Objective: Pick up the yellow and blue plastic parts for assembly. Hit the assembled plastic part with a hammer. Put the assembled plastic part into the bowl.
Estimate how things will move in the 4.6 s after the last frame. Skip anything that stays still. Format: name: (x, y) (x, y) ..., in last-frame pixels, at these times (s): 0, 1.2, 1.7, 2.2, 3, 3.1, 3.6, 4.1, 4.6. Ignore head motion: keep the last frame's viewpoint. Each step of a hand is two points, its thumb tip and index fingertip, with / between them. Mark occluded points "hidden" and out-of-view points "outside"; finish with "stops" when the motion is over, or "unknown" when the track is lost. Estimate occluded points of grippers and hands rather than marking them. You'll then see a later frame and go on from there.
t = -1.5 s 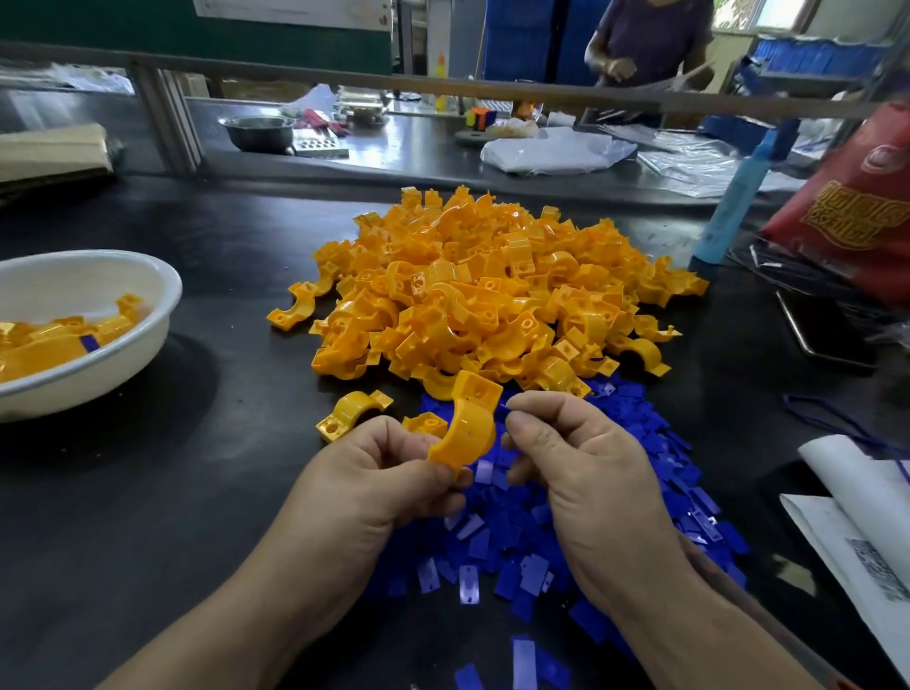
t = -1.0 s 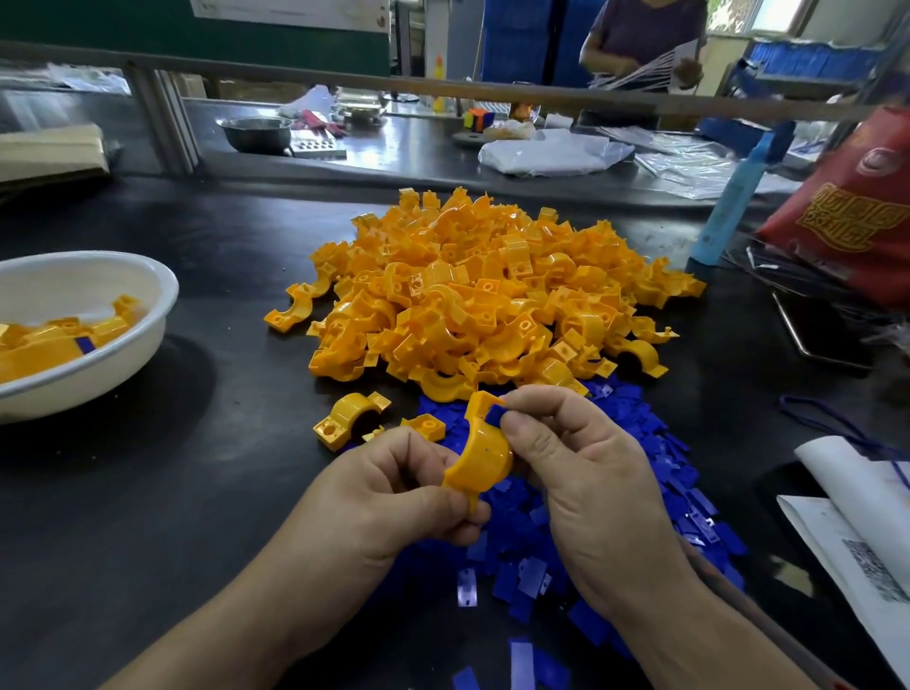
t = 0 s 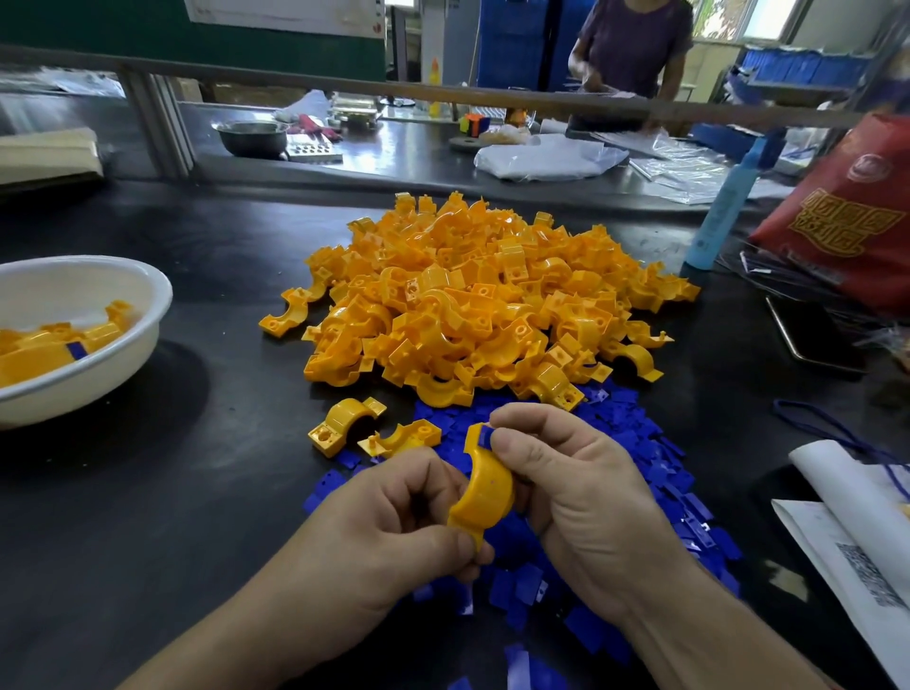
small hammer with dark handle: (702, 575) (702, 575) (644, 536) (541, 541) (358, 598) (359, 579) (545, 525) (627, 538) (642, 553)
yellow plastic pipe clamp: (485, 488) (321, 445) (250, 523) (279, 514) (280, 513) (277, 512) (288, 506) (261, 437) outside
small blue plastic tab: (486, 437) (332, 402) (268, 503) (298, 498) (305, 497) (305, 496) (296, 496) hidden hidden
left hand: (480, 552)/(461, 531) (314, 401)/(330, 401) (263, 461)/(270, 478) (311, 515)/(287, 462) (315, 513)/(289, 463) (314, 513)/(288, 465) (301, 519)/(295, 454) (260, 421)/(263, 445) (68, 251)/(143, 278)
right hand: (496, 444)/(482, 422) (574, 392)/(564, 371) (652, 552)/(663, 490) (546, 602)/(537, 588) (391, 599)/(390, 530) (393, 578)/(393, 525) (556, 631)/(539, 543) (669, 655)/(687, 594) (462, 656)/(469, 552)

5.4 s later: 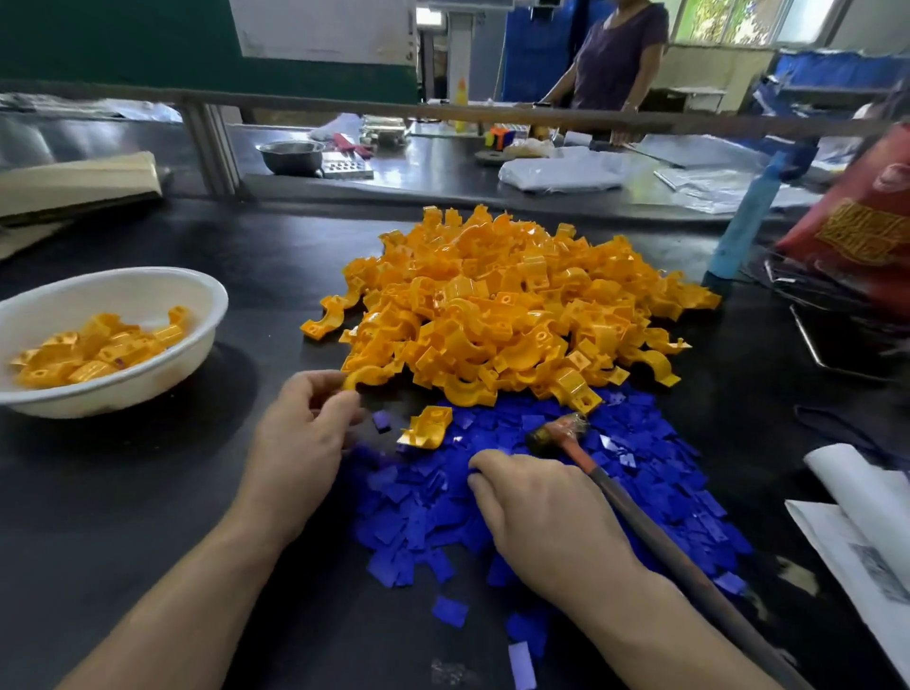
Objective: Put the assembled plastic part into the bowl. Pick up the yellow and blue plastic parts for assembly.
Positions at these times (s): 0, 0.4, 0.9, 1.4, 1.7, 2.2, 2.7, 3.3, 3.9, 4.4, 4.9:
yellow plastic pipe clamp: (358, 381) (400, 392) (423, 435) (436, 470) (447, 479) (448, 475) (450, 478) (442, 481) (444, 477) (444, 476) (392, 444)
small blue plastic tab: hidden hidden (492, 439) (470, 446) (456, 450) (459, 450) (455, 452) (451, 447) (455, 450) (450, 442) (399, 415)
left hand: (351, 386)/(352, 371) (384, 414)/(380, 369) (399, 416)/(400, 386) (440, 453)/(446, 417) (448, 469)/(461, 412) (449, 464)/(456, 414) (446, 469)/(461, 422) (443, 454)/(457, 420) (441, 451)/(460, 416) (441, 456)/(452, 409) (386, 411)/(393, 389)
right hand: (465, 468)/(470, 474) (479, 457)/(469, 448) (489, 445)/(493, 457) (481, 441)/(476, 417) (463, 456)/(451, 447) (459, 456)/(448, 445) (457, 456)/(442, 436) (452, 458)/(446, 430) (451, 453)/(451, 440) (464, 451)/(444, 403) (501, 419)/(493, 377)

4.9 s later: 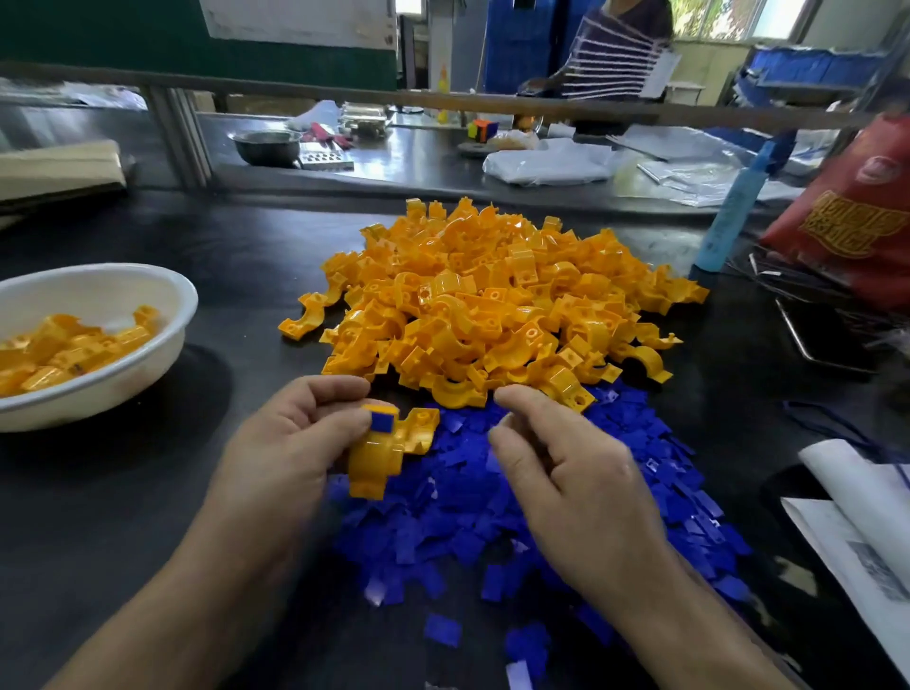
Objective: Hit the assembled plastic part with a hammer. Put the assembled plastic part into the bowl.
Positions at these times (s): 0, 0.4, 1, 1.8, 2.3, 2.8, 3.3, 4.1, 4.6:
small hammer with dark handle: (639, 528) (639, 528) (628, 520) (418, 547) (406, 516) (646, 496) hidden hidden (674, 529)
yellow plastic pipe clamp: (374, 454) (251, 531) (281, 500) (288, 501) (290, 498) (239, 458) hidden hidden hidden
small blue plastic tab: (381, 421) (278, 495) (303, 479) (309, 478) (310, 480) hidden hidden hidden hidden
yellow plastic pipe clamp: (418, 430) (418, 430) (418, 430) (418, 430) (418, 430) (418, 430) (418, 430) (493, 448) (458, 428)
left hand: (367, 417)/(375, 392) (270, 469)/(282, 475) (304, 506)/(260, 449) (309, 510)/(283, 473) (307, 501)/(282, 458) (249, 454)/(243, 458) (57, 284)/(144, 308) (377, 397)/(370, 364) (457, 449)/(461, 429)
right hand: (493, 425)/(483, 379) (654, 535)/(657, 478) (616, 575)/(614, 560) (414, 570)/(394, 500) (405, 547)/(385, 474) (681, 581)/(667, 487) (450, 459)/(438, 389) (486, 404)/(459, 400) (501, 408)/(482, 405)

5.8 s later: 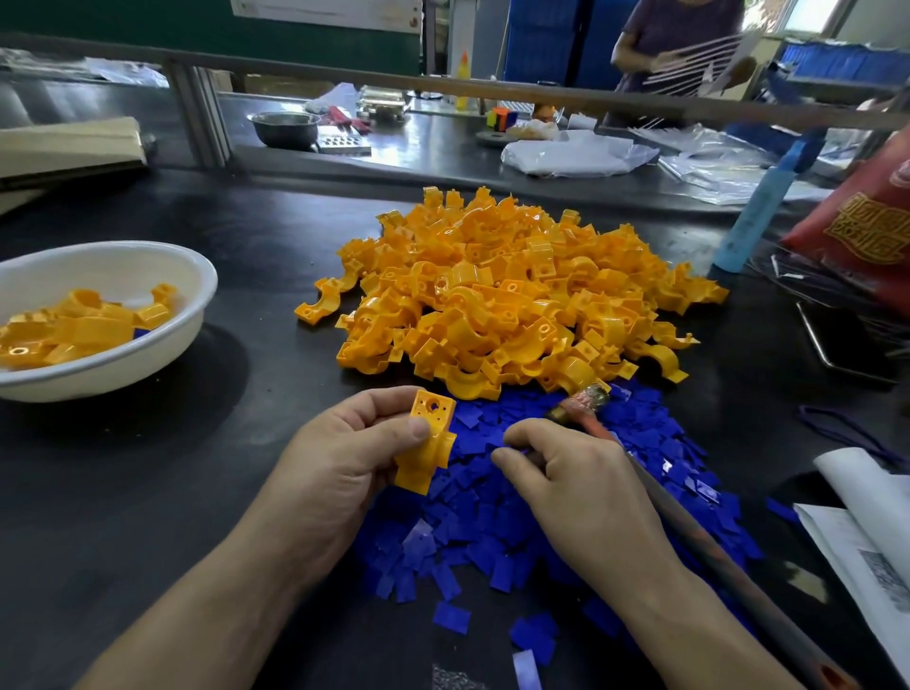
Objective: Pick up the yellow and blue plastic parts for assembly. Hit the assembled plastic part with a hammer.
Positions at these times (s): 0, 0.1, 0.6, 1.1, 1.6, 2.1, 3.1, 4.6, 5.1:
small hammer with dark handle: (690, 529) (690, 529) (690, 529) (690, 529) (690, 529) (690, 529) (690, 529) (685, 523) (495, 515)
yellow plastic pipe clamp: (425, 442) (428, 443) (438, 450) (443, 454) (458, 458) (460, 482) (462, 493) (345, 445) (349, 444)
small blue plastic tab: hidden hidden hidden hidden hidden (469, 444) (472, 452) (366, 434) (369, 430)
left hand: (425, 431)/(430, 396) (428, 435)/(432, 398) (440, 442)/(440, 406) (446, 446)/(445, 408) (462, 462)/(459, 407) (463, 450)/(475, 431) (459, 450)/(476, 440) (362, 460)/(327, 428) (361, 451)/(334, 413)
right hand: (492, 448)/(496, 446) (499, 442)/(492, 438) (508, 434)/(506, 435) (514, 431)/(507, 431) (494, 439)/(494, 409) (475, 443)/(478, 423) (473, 454)/(461, 434) (696, 542)/(693, 485) (519, 537)/(510, 491)

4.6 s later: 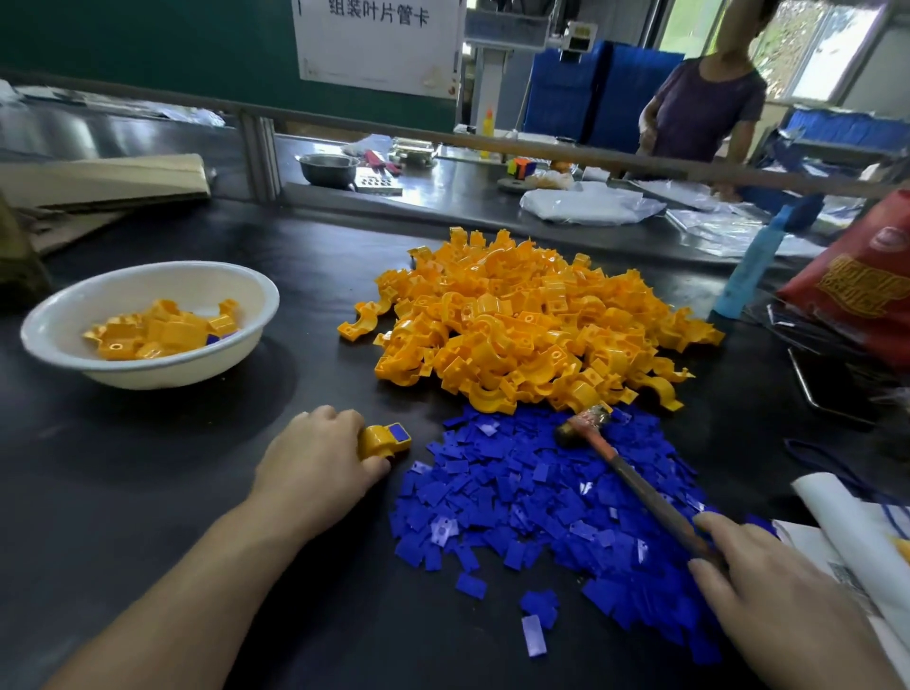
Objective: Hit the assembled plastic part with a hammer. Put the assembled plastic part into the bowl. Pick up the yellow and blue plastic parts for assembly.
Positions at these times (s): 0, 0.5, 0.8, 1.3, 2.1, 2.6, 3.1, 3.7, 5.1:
small hammer with dark handle: (665, 514) (512, 480) (473, 491) (465, 474) (633, 529) (654, 532) stops
yellow plastic pipe clamp: (380, 441) (383, 440) (382, 440) (382, 439) (219, 285) hidden hidden hidden hidden
yellow plastic pipe clamp: hidden hidden hidden hidden hidden hidden hidden (502, 396) (444, 426)
left hand: (395, 454)/(364, 426) (395, 445)/(372, 413) (393, 443)/(372, 418) (392, 442)/(370, 422) (201, 268)/(261, 298) (400, 364)/(411, 386) (423, 414)/(428, 403) (441, 399)/(447, 383) (433, 395)/(455, 399)
right hand: (677, 536)/(676, 489) (530, 506)/(524, 472) (490, 510)/(488, 457) (480, 483)/(473, 438) (668, 610)/(681, 564) (516, 460)/(526, 403) (497, 416)/(486, 414) (518, 414)/(518, 380) (527, 529)/(535, 538)

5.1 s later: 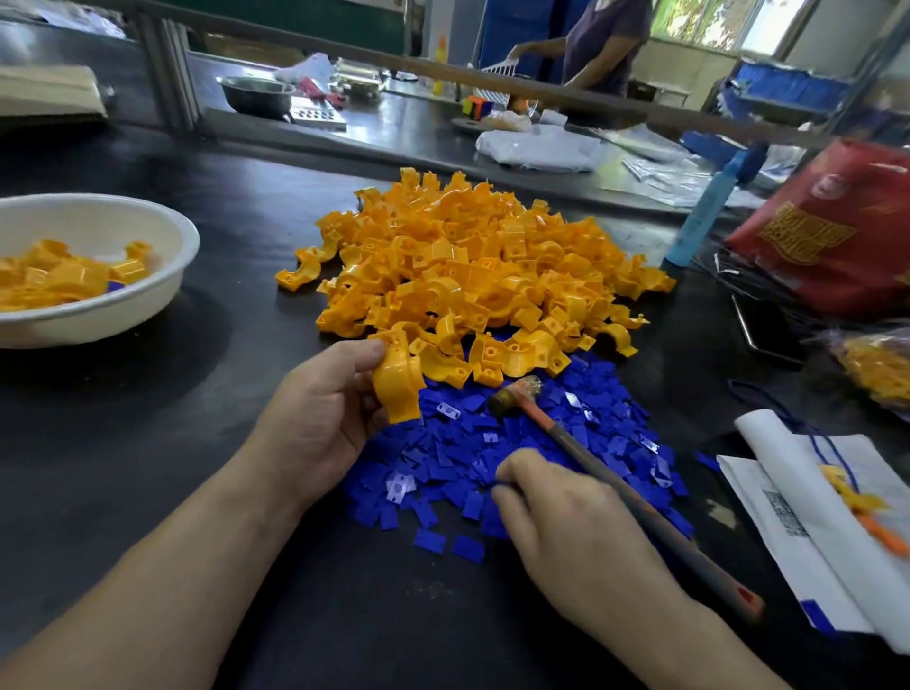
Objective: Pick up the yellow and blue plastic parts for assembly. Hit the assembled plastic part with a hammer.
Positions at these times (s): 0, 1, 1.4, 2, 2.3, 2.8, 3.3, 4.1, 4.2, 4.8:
small hammer with dark handle: (626, 494) (626, 494) (626, 494) (626, 494) (624, 500) (587, 442) (434, 477) (408, 466) (418, 460) (619, 447)
yellow plastic pipe clamp: (398, 378) (438, 417) (430, 424) (296, 364) (286, 434) (305, 424) (311, 422) (308, 424) (310, 421) (189, 296)
small blue plastic tab: hidden (448, 383) (444, 388) (307, 329) (313, 360) (321, 408) (331, 409) (334, 414) (333, 408) hidden
left hand: (384, 345)/(409, 349) (444, 382)/(445, 378) (434, 388)/(438, 386) (291, 317)/(297, 323) (296, 379)/(269, 376) (322, 433)/(292, 378) (323, 427)/(300, 384) (325, 422)/(305, 384) (325, 421)/(304, 382) (185, 286)/(209, 308)
right hand: (488, 481)/(496, 489) (453, 387)/(453, 360) (446, 389)/(436, 369) (591, 514)/(604, 458) (595, 524)/(609, 451) (581, 495)/(569, 483) (465, 498)/(458, 439) (443, 475)/(434, 414) (462, 468)/(451, 409) (650, 490)/(657, 445)

